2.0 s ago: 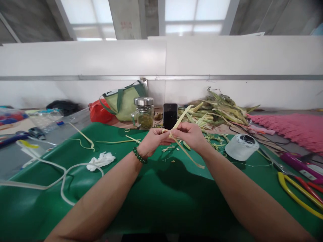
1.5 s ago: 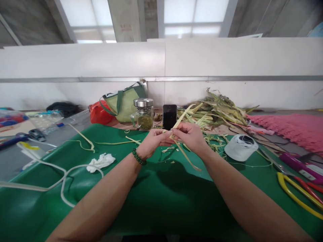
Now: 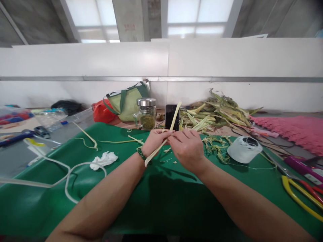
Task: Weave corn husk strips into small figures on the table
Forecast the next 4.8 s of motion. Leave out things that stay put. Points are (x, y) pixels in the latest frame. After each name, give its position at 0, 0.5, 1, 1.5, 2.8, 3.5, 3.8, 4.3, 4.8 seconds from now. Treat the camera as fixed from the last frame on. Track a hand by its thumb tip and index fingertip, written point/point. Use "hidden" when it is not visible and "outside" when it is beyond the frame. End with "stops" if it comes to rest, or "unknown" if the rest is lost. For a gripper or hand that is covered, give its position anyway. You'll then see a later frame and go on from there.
left hand: (178, 132)/(175, 134) (177, 131)/(174, 132) (179, 130)/(176, 133) (176, 132)/(176, 131) (178, 140)/(177, 141) (181, 140)/(177, 144) (179, 139)/(176, 143) (179, 142)/(175, 144) (174, 141)/(175, 143)
right hand: (171, 137)/(172, 141) (173, 138)/(176, 137) (174, 134)/(175, 137) (171, 136)/(172, 140) (173, 135)/(175, 137) (176, 132)/(180, 137) (181, 131)/(180, 135) (174, 139)/(172, 145) (175, 138)/(175, 142)

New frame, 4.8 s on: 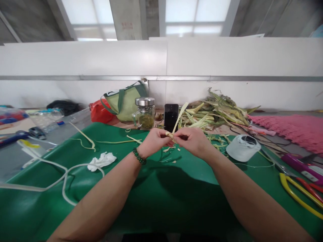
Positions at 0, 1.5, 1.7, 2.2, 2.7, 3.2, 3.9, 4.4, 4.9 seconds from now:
woven corn husk strips: (171, 135) (175, 139) (174, 137) (177, 138) (176, 137) (171, 140) (171, 137) (177, 139) (174, 137)
left hand: (173, 140)/(174, 143) (171, 144)/(177, 130) (170, 146)/(175, 151) (181, 148)/(181, 149) (183, 149)/(181, 149) (178, 146)/(174, 150) (185, 146)/(176, 152) (180, 133)/(180, 142) (178, 130)/(178, 137)
right hand: (175, 137)/(174, 142) (176, 137)/(177, 142) (177, 134)/(177, 138) (177, 132)/(177, 137) (177, 129)/(179, 135) (174, 135)/(175, 141) (173, 137)/(175, 142) (180, 140)/(185, 145) (179, 136)/(181, 139)

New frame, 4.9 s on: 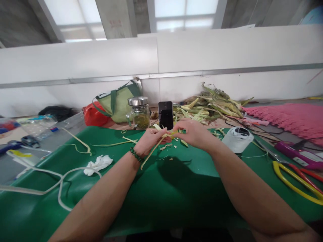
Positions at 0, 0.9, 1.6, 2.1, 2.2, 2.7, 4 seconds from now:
woven corn husk strips: (168, 135) (169, 136) (169, 133) (165, 133) stops
left hand: (172, 128)/(173, 135) (168, 122)/(172, 131) (168, 125)/(172, 123) (163, 123)/(170, 121) (162, 120)/(169, 122) (162, 118)/(167, 124) (165, 123)/(162, 139)
right hand: (173, 133)/(176, 136) (169, 132)/(167, 131) (167, 131)/(168, 131) (167, 132)/(169, 134) (165, 133)/(167, 129) (168, 129)/(170, 130) (169, 134)/(171, 139)

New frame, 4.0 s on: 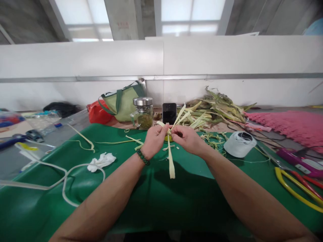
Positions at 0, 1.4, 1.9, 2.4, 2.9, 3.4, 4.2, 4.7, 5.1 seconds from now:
left hand: (170, 124)/(166, 139) (174, 128)/(174, 126) (174, 128)/(174, 129) (174, 137)/(177, 130) (171, 137)/(175, 131) (174, 135)/(174, 137) (183, 152)/(182, 151) (179, 136)/(176, 138) (177, 140)/(177, 142)
right hand: (173, 135)/(175, 139) (172, 133)/(171, 138) (171, 134)/(172, 138) (173, 136)/(176, 140) (176, 138)/(176, 142) (171, 139)/(173, 143) (172, 131)/(175, 137) (175, 139)/(179, 146) (177, 138)/(179, 143)

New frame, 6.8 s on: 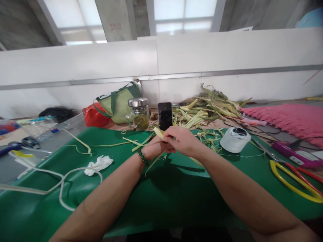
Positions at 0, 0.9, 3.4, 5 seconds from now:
left hand: (180, 148)/(175, 146) (180, 147)/(175, 147) (173, 135)/(170, 137) (181, 150)/(178, 148)
right hand: (165, 138)/(165, 142) (167, 134)/(168, 139) (169, 136)/(175, 140) (161, 140)/(163, 144)

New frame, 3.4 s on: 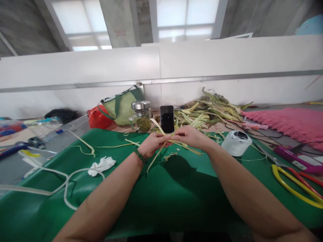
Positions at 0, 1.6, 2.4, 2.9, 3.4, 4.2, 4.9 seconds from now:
left hand: (175, 137)/(172, 139) (183, 152)/(179, 150) (179, 148)/(176, 149) (177, 147)/(175, 147) unknown
right hand: (170, 138)/(176, 142) (163, 141)/(165, 146) (179, 136)/(177, 138) (166, 138)/(168, 141) (166, 140)/(168, 141) (170, 144)/(180, 149) (172, 142)/(178, 146)

